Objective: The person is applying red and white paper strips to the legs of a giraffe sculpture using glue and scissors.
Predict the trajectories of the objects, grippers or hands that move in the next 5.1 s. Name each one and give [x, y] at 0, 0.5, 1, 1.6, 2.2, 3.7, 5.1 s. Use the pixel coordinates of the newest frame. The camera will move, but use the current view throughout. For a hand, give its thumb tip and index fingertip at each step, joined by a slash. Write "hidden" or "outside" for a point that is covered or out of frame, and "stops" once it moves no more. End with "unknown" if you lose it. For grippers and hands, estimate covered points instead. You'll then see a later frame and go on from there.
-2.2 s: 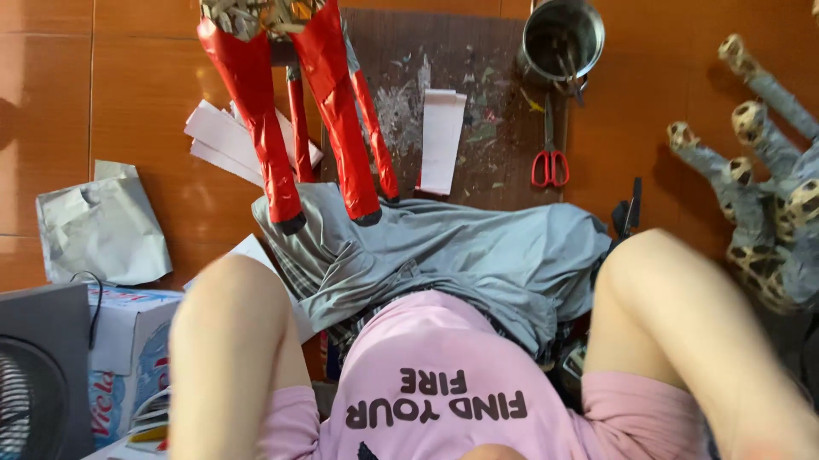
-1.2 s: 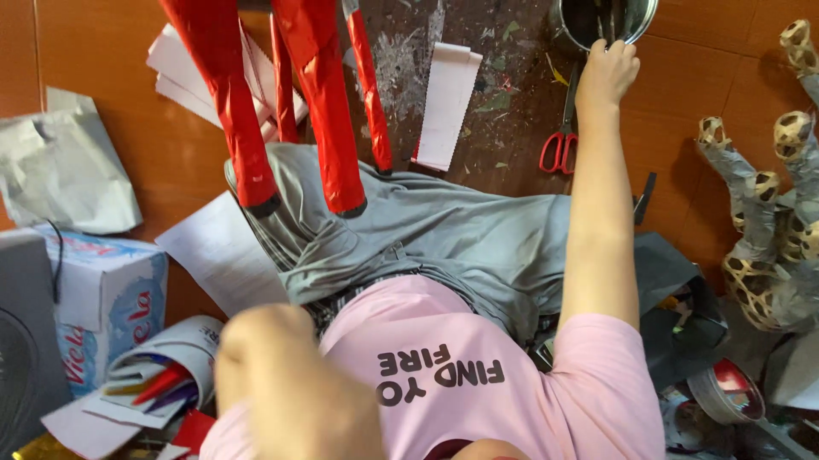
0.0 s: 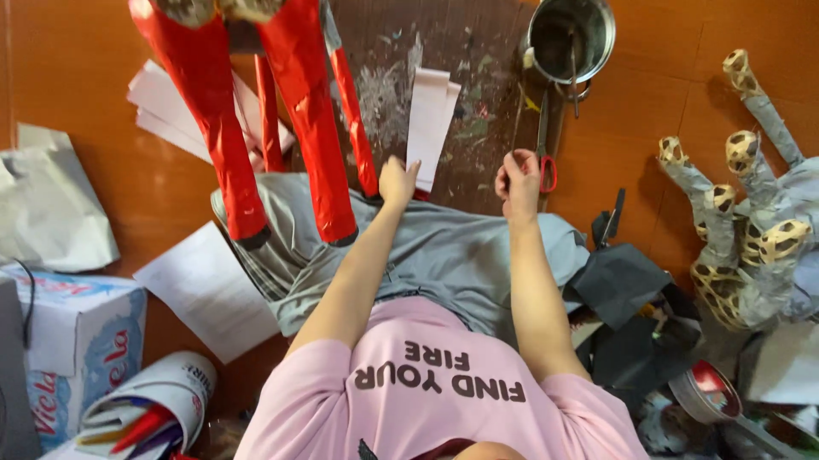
thin glue brush: [479, 107] [433, 128] [427, 130] [435, 131] [443, 133] [606, 49] [606, 49]
red and white paper strip: [427, 128] [422, 130] [418, 124] [425, 135] [429, 132] [467, 145] outside
left hand: [412, 160]/[401, 167] [405, 170]/[404, 170] [412, 172]/[414, 165] [412, 165]/[423, 162] [413, 185]/[426, 184] [436, 129]/[453, 128] outside
right hand: [511, 152]/[515, 152] [458, 154]/[454, 142] [450, 169]/[444, 149] [463, 239]/[458, 226] [459, 175]/[455, 158] [477, 150]/[482, 125] outside

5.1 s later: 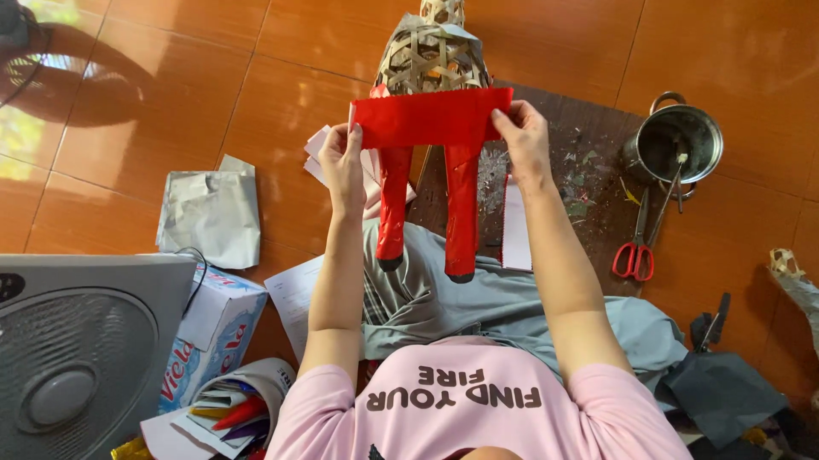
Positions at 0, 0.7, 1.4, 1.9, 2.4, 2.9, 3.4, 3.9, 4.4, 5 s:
thin glue brush: [671, 194] [671, 194] [671, 194] [671, 194] [671, 194] [671, 194] [671, 194] [662, 152] [617, 153] [528, 198]
red and white paper strip: [431, 118] [425, 110] [426, 112] [427, 111] [428, 113] [420, 99] stops
red and white paper strip: [517, 227] [517, 227] [517, 227] [517, 227] [517, 227] [517, 227] [517, 227] [517, 227] [516, 165] [509, 165]
left hand: [356, 126]/[362, 127] [355, 108]/[368, 116] [363, 108]/[369, 112] [364, 101]/[397, 110] [367, 105]/[393, 107] [353, 126]/[387, 129] [418, 289]/[425, 287] [509, 246]/[487, 230] [506, 243]/[493, 242] [501, 244]/[498, 246]
right hand: [493, 112]/[494, 110] [496, 103]/[489, 114] [491, 104]/[484, 117] [490, 111]/[482, 110] [493, 115]/[490, 83] [496, 152]/[498, 130] [534, 234]/[531, 247] [630, 204]/[657, 183] [614, 199]/[619, 181] [548, 239]/[547, 225]

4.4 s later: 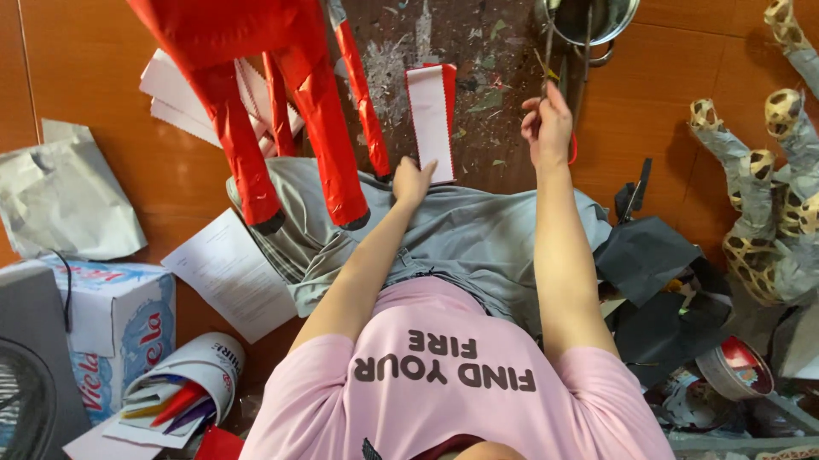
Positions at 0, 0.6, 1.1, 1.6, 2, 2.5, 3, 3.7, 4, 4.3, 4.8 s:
thin glue brush: [549, 51] [448, 125] [436, 100] [440, 99] [453, 171] [480, 200] [473, 144] [565, 83] [619, 46] stops
red and white paper strip: [430, 125] [431, 126] [426, 118] [427, 121] [428, 127] [443, 124] [444, 132] [458, 125] [483, 128] [491, 115] [476, 119]
left hand: [431, 162]/[416, 162] [425, 163]/[423, 166] [429, 164]/[427, 163] [435, 165]/[434, 162] [433, 172]/[440, 160] [424, 157]/[433, 154] [426, 190]/[440, 189] [435, 157]/[450, 153] [437, 131]/[457, 128] [469, 115]/[460, 82] [427, 91]/[437, 69]
right hand: [542, 100]/[546, 75] [476, 158]/[473, 142] [459, 139]/[453, 122] [460, 145]/[456, 125] [480, 203]/[475, 191] [491, 233]/[487, 224] [482, 187]/[474, 165] [562, 87]/[564, 53] [485, 135]/[475, 119] [474, 110]/[478, 88] [449, 111]/[490, 60]

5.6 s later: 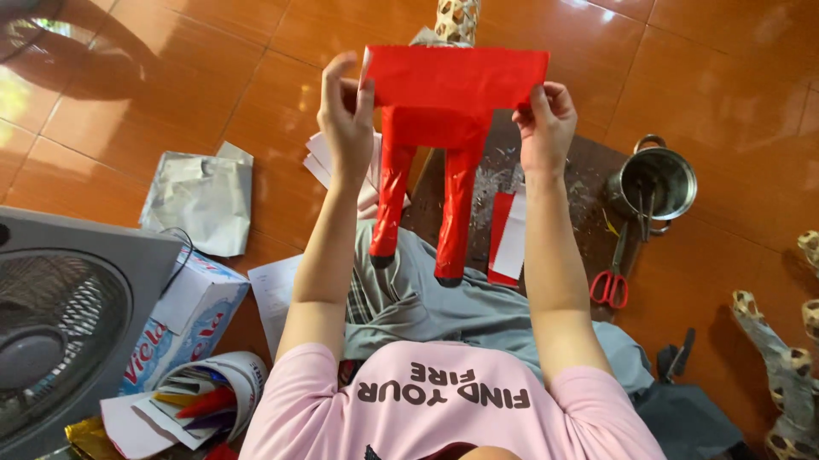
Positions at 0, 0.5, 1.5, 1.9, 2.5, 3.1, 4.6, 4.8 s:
thin glue brush: [641, 211] [641, 211] [641, 211] [641, 211] [641, 211] [641, 211] [676, 215] [678, 215]
red and white paper strip: [454, 78] [440, 88] [435, 88] [431, 103] [440, 114] stops
red and white paper strip: [512, 236] [512, 236] [512, 236] [512, 236] [512, 236] [530, 243] [515, 242] [515, 241]
left hand: [369, 87]/[363, 83] [365, 97]/[373, 61] [370, 98]/[376, 72] [374, 115]/[385, 101] [321, 147]/[338, 151] [505, 298]/[505, 294] [491, 261]/[490, 258] [496, 267]/[489, 259]
right hand: [538, 91]/[533, 91] [511, 96]/[511, 72] [488, 106]/[488, 78] [489, 118]/[480, 92] [496, 186]/[509, 166] [542, 269]/[536, 263] [638, 236]/[643, 229] [651, 241]/[656, 232]

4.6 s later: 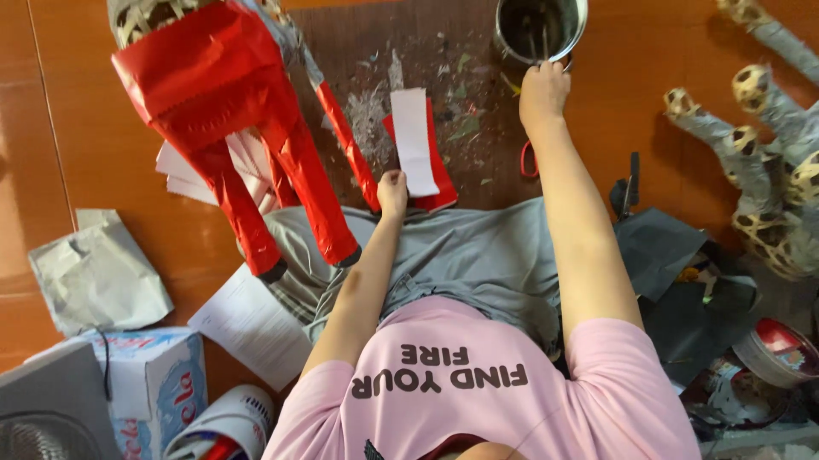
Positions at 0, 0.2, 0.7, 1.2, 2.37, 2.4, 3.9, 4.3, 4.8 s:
thin glue brush: [532, 45] [534, 44] [510, 59] hidden [411, 223] [417, 200] [507, 30] [468, 105] [468, 105]
red and white paper strip: [413, 141] [412, 140] [404, 147] [401, 145] [396, 147] [395, 146] [421, 172] [413, 149] [432, 154]
left hand: [401, 172]/[400, 169] [408, 176]/[399, 171] [409, 181]/[394, 169] [402, 181]/[400, 165] [394, 164]/[405, 154] [393, 166]/[403, 157] [400, 173]/[414, 161] [386, 144]/[400, 130] [421, 174]/[404, 140]
right hand: [527, 76]/[528, 65] [541, 75]/[543, 62] [514, 100]/[511, 97] [464, 136]/[454, 130] [462, 241]/[453, 226] [465, 239]/[457, 223] [519, 59]/[508, 54] [437, 173]/[419, 156] [438, 154]/[434, 147]

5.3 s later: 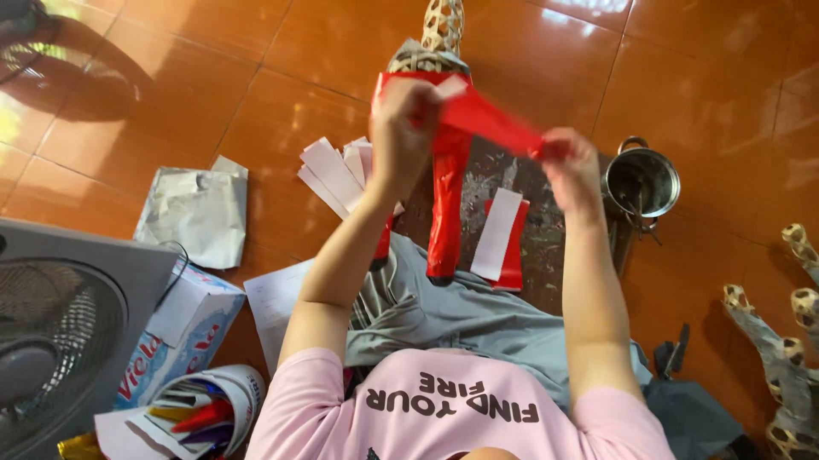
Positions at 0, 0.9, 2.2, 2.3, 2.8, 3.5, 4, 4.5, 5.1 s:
giraffe sculpture with red legs: [433, 121] [433, 121] [433, 121] [433, 121] [433, 121] [449, 134] [495, 137] [491, 168] [473, 182]
red and white paper strip: [486, 118] [438, 93] [440, 98] [440, 99] [442, 96] [439, 113] hidden hidden hidden
left hand: [442, 110]/[437, 101] [370, 91]/[376, 72] [388, 105]/[400, 88] [386, 104]/[400, 86] [384, 103]/[400, 84] [400, 233]/[386, 197] [423, 232]/[416, 192] [471, 211]/[468, 197] [447, 241]/[446, 241]
right hand: [536, 153]/[536, 142] [504, 83]/[502, 113] [495, 90]/[488, 105] [494, 93]/[496, 92] [503, 113]/[488, 89] [453, 249]/[455, 213] [478, 249]/[496, 200] [478, 238]/[479, 225] [492, 279]/[493, 264]

